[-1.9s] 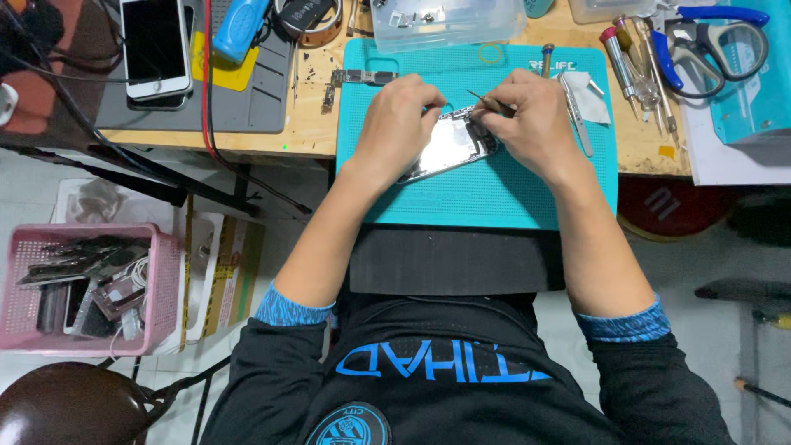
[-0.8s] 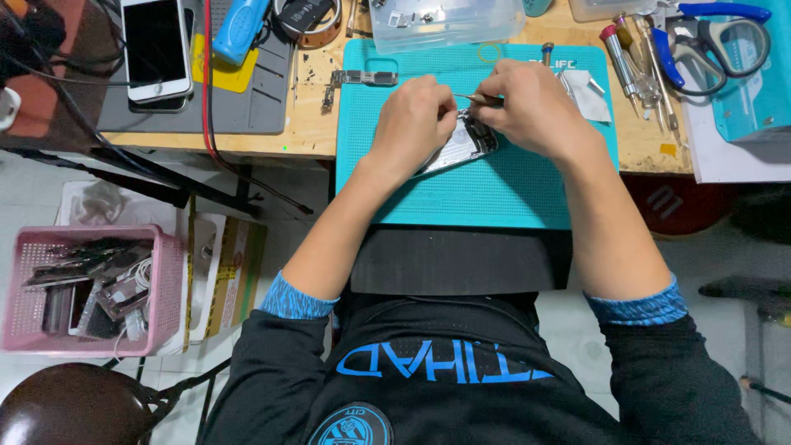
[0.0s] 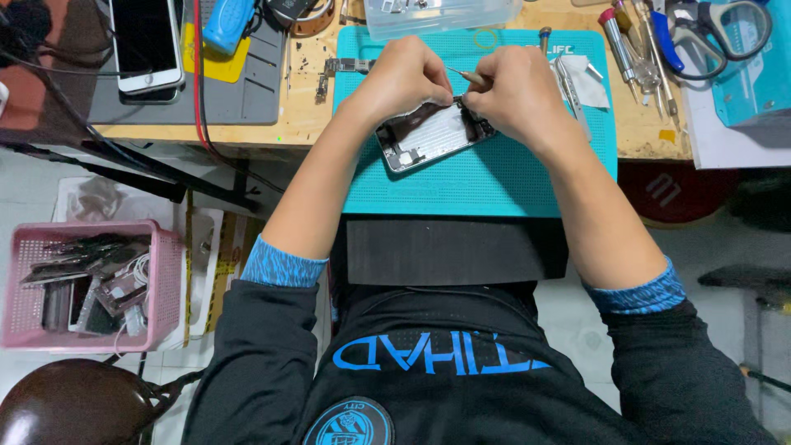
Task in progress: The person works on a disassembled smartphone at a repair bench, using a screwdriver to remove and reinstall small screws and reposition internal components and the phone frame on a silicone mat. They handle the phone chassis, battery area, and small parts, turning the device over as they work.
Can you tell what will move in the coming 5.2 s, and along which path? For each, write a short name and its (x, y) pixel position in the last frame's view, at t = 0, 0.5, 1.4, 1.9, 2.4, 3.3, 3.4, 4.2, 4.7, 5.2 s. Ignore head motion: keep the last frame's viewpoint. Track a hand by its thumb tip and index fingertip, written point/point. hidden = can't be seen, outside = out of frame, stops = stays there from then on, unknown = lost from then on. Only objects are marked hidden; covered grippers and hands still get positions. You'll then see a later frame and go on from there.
open smartphone chassis: (435, 133) (436, 133) (437, 133) (445, 134) stops

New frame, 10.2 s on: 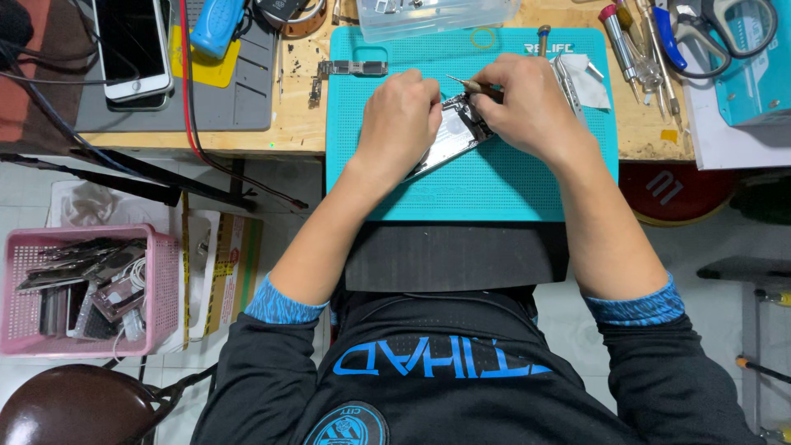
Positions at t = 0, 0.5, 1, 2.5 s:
thin precision screwdriver: (478, 88) (472, 87) (463, 93) (460, 87)
right hand: (480, 97)/(476, 84) (464, 95)/(462, 81) (457, 103)/(454, 88) (454, 99)/(452, 82)

